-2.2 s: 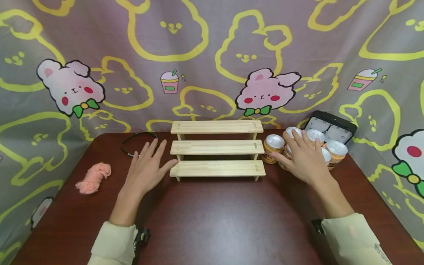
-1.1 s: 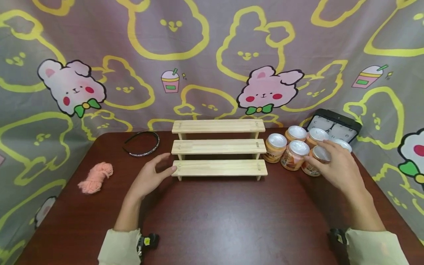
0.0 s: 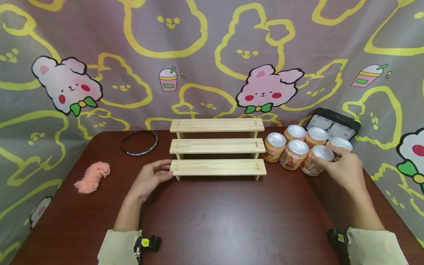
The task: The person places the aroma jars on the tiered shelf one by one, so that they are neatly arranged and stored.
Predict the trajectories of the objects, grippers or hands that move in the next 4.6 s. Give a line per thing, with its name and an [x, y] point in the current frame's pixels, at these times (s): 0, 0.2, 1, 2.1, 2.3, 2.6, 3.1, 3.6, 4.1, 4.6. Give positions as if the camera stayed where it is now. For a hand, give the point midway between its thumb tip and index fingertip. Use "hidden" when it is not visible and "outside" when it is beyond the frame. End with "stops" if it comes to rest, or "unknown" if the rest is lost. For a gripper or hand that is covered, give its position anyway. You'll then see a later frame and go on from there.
orange aroma jar with silver lid: [317, 160] [317, 161] [322, 159] [288, 149] [284, 148] [276, 148] [264, 139] [251, 133] [241, 128] [229, 122]
right hand: [320, 151] [321, 151] [327, 148] [296, 138] [291, 138] [283, 136] [272, 129] [257, 122] [246, 117] [233, 110]

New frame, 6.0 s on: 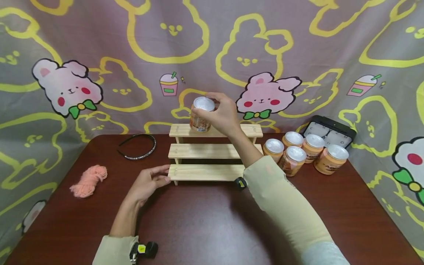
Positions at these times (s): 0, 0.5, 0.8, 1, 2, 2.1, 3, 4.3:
orange aroma jar with silver lid: [201, 115] [195, 117] [191, 118] stops
right hand: [198, 103] [192, 105] [185, 106] [183, 106] [181, 104] [181, 103] [200, 114] [249, 123]

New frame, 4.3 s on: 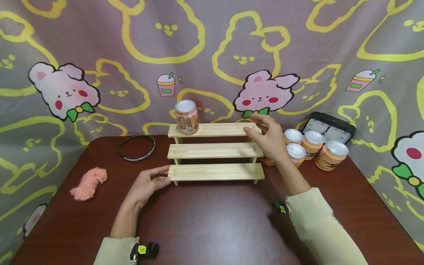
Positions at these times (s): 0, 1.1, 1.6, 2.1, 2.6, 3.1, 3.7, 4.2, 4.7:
right hand: [248, 122] [271, 128] [285, 132] [293, 138] [294, 144] [294, 147] [291, 149] [293, 148] [297, 144]

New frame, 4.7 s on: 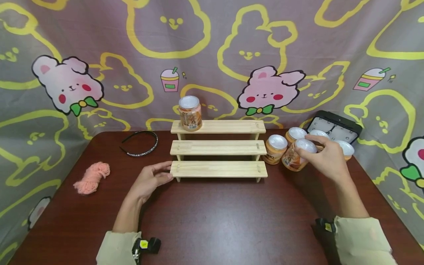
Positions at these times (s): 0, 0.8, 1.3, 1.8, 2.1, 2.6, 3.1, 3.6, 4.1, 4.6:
orange aroma jar with silver lid: [298, 155] [285, 154] [280, 144] [273, 135] [268, 128] [261, 123] [255, 117] [251, 115] [248, 114] [247, 113]
right hand: [302, 143] [291, 141] [287, 131] [280, 122] [274, 116] [265, 111] [257, 104] [250, 102] [246, 100] [244, 100]

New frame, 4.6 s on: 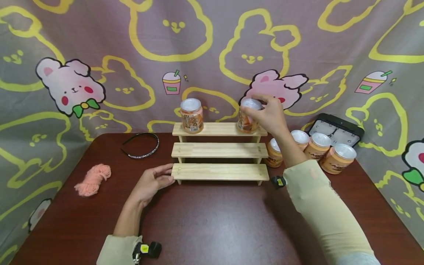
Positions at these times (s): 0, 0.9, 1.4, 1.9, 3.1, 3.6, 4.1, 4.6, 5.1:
orange aroma jar with silver lid: [275, 153] [275, 153] [275, 153] [275, 153] [277, 152] [277, 153] [281, 152] [281, 151] [284, 147]
right hand: [246, 102] [257, 104] [264, 111] [271, 124] [276, 142] [277, 144] [281, 142] [283, 141] [287, 135]

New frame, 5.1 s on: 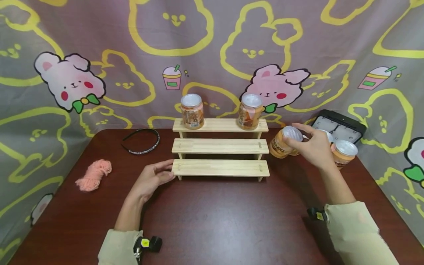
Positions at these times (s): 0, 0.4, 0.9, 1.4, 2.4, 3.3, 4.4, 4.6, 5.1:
orange aroma jar with silver lid: [285, 143] [283, 139] [273, 141] [260, 141] [237, 140] [221, 138] [202, 138] [199, 138] [194, 137]
right hand: [288, 132] [288, 128] [277, 128] [262, 130] [238, 129] [221, 127] [199, 128] [197, 128] [190, 126]

